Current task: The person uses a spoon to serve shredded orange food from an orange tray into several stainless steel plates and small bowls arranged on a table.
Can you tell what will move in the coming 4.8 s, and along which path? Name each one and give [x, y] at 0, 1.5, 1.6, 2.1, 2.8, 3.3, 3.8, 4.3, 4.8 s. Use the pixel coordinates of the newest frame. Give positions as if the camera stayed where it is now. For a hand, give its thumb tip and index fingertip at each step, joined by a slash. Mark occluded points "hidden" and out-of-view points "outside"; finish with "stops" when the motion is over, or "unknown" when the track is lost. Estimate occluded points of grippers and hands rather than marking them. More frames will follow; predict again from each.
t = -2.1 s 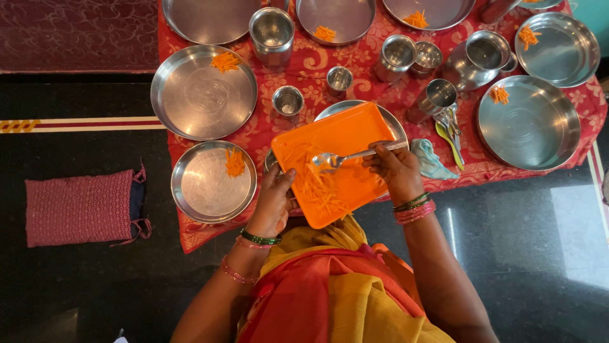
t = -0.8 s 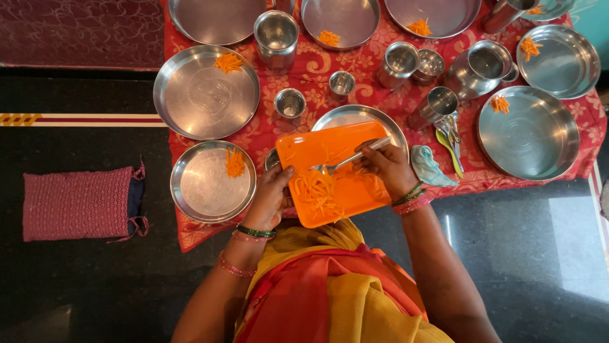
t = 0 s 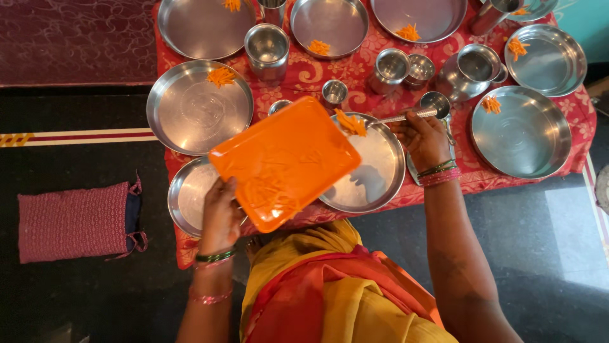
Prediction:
orange plastic tray: [285, 163] [291, 155] [301, 155] [342, 156] [359, 167] [333, 160] [261, 137] [256, 140] [295, 155]
steel serving spoon: [392, 119] [399, 134] [401, 139] [424, 167] [377, 192] [420, 173] [408, 166] [402, 156] [424, 181]
left hand: [233, 182]/[239, 173] [237, 168]/[245, 159] [246, 168]/[256, 159] [288, 160]/[296, 153] [314, 162]/[320, 151] [285, 164]/[292, 157] [212, 159]/[220, 150] [209, 164]/[217, 153] [235, 164]/[244, 155]
right hand: [412, 113]/[404, 114] [420, 151]/[419, 144] [412, 154]/[411, 144] [437, 179]/[437, 171] [396, 195]/[388, 191] [440, 179]/[429, 174] [426, 172]/[422, 169] [405, 164]/[404, 157] [449, 200]/[445, 193]

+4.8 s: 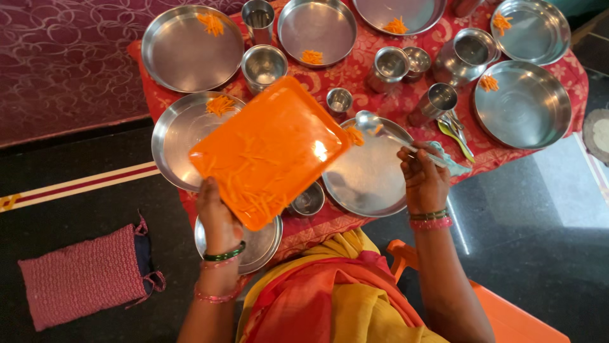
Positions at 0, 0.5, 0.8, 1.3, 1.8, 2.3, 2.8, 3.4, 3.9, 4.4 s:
orange plastic tray: [269, 152] [336, 183] [357, 179] [364, 178] [267, 210] [269, 220] [286, 195] [345, 190] [382, 180] [464, 165]
steel serving spoon: [400, 141] [374, 166] [383, 177] [393, 171] [371, 124] [357, 134] [375, 135] [387, 197] [414, 180] [523, 153]
left hand: [212, 179]/[218, 168] [279, 175]/[289, 179] [302, 172]/[313, 168] [313, 184]/[320, 174] [235, 259]/[241, 252] [237, 274]/[238, 259] [262, 244]/[256, 233] [302, 219]/[302, 208] [334, 209]/[334, 194] [413, 170]/[412, 160]
right hand: [428, 151]/[422, 146] [396, 174]/[391, 164] [406, 184]/[399, 175] [420, 167]/[407, 163] [391, 122]/[385, 118] [369, 138]/[362, 133] [400, 129]/[393, 124] [411, 190]/[399, 186] [446, 176]/[430, 172] [558, 163]/[543, 155]

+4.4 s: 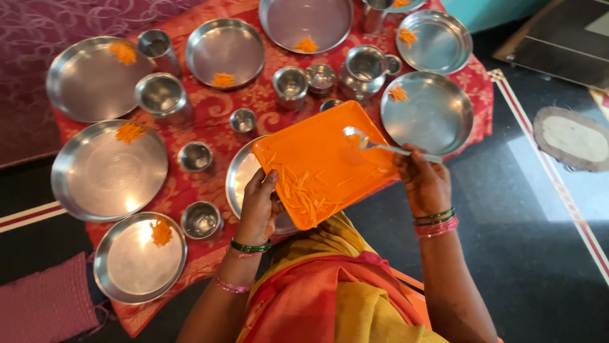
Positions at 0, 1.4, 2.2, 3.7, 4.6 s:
orange plastic tray: [326, 164] [362, 158] [375, 146] [356, 147] [371, 155]
steel serving spoon: [388, 149] [410, 77] [394, 148] [417, 89] [386, 97]
left hand: [273, 172]/[280, 163] [315, 161]/[318, 157] [332, 135]/[339, 136] [315, 175]/[309, 161] [329, 135]/[347, 144]
right hand: [416, 155]/[405, 149] [419, 87]/[416, 80] [414, 141]/[403, 141] [439, 98]/[432, 92] [412, 94]/[402, 92]

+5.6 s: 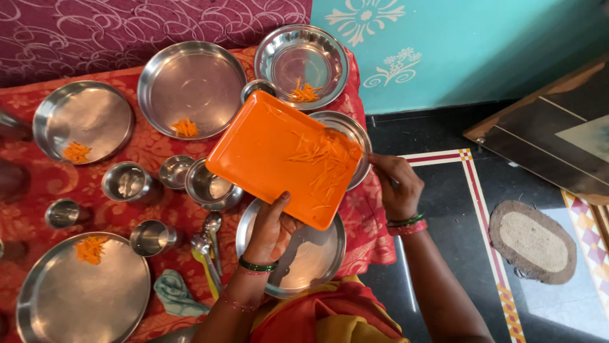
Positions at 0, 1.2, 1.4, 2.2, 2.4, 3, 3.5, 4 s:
orange plastic tray: [284, 159] [302, 132] [292, 126] [275, 108] [273, 110] [274, 123] [257, 113] [276, 34]
steel serving spoon: [366, 156] [373, 122] [369, 104] [342, 106] [353, 97] [361, 102] [349, 65] outside
left hand: [284, 194]/[292, 184] [309, 158]/[305, 148] [302, 153]/[293, 142] [287, 135]/[277, 123] [288, 138]/[280, 127] [286, 145]/[279, 137] [269, 134]/[264, 127] [276, 54]/[273, 47]
right hand: [377, 165]/[373, 156] [398, 126]/[393, 120] [392, 107]/[387, 101] [362, 101]/[354, 100] [377, 94]/[369, 91] [372, 102]/[368, 100] [363, 69]/[359, 63] outside

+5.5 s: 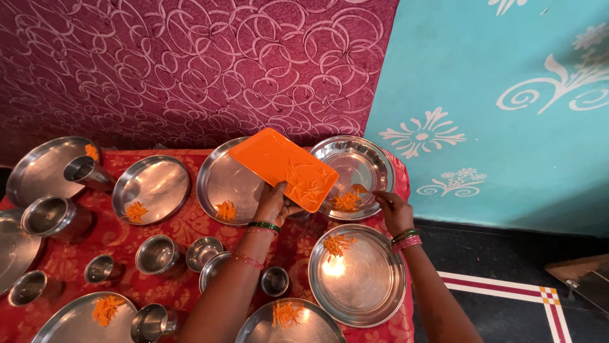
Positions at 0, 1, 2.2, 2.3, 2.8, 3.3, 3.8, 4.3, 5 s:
orange plastic tray: [284, 170] [198, 161] [136, 160] [134, 166] [129, 179] [132, 173] [112, 150] [107, 150] [9, 151]
steel serving spoon: [371, 192] [263, 157] [259, 166] [260, 171] [254, 169] [184, 156] [152, 160] [155, 167] [185, 165]
left hand: [283, 181]/[280, 172] [199, 171]/[204, 163] [145, 180]/[147, 171] [144, 183]/[148, 175] [136, 195]/[138, 186] [113, 188]/[130, 180] [101, 150]/[118, 147] [100, 151]/[114, 148] [15, 162]/[35, 157]
right hand: [380, 199]/[377, 193] [278, 157]/[274, 153] [273, 166]/[272, 164] [268, 171]/[267, 169] [259, 173]/[258, 167] [200, 159]/[197, 152] [169, 155]/[165, 153] [175, 161]/[171, 163] [202, 160]/[200, 161]

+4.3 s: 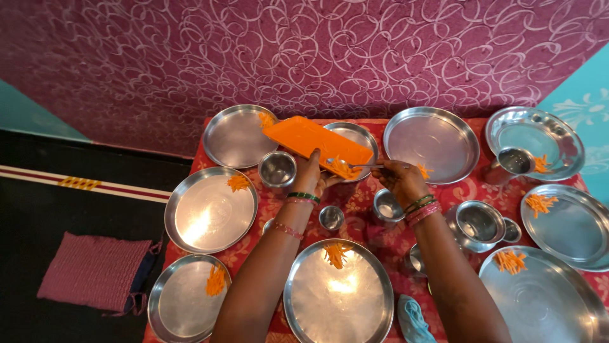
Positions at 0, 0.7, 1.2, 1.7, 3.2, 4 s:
orange plastic tray: [319, 147] [250, 145] [243, 152] [232, 155] [192, 116] [160, 98]
steel serving spoon: [364, 166] [365, 162] [357, 164] [311, 142] [235, 124] [256, 92]
left hand: [318, 148]/[319, 144] [259, 157]/[263, 151] [251, 166]/[249, 158] [222, 173]/[227, 163] [188, 110]/[196, 108] [157, 104]/[167, 105]
right hand: [391, 162]/[380, 163] [386, 159]/[380, 159] [361, 169]/[359, 164] [333, 144]/[330, 137] [252, 119]/[248, 119] [271, 88]/[265, 90]

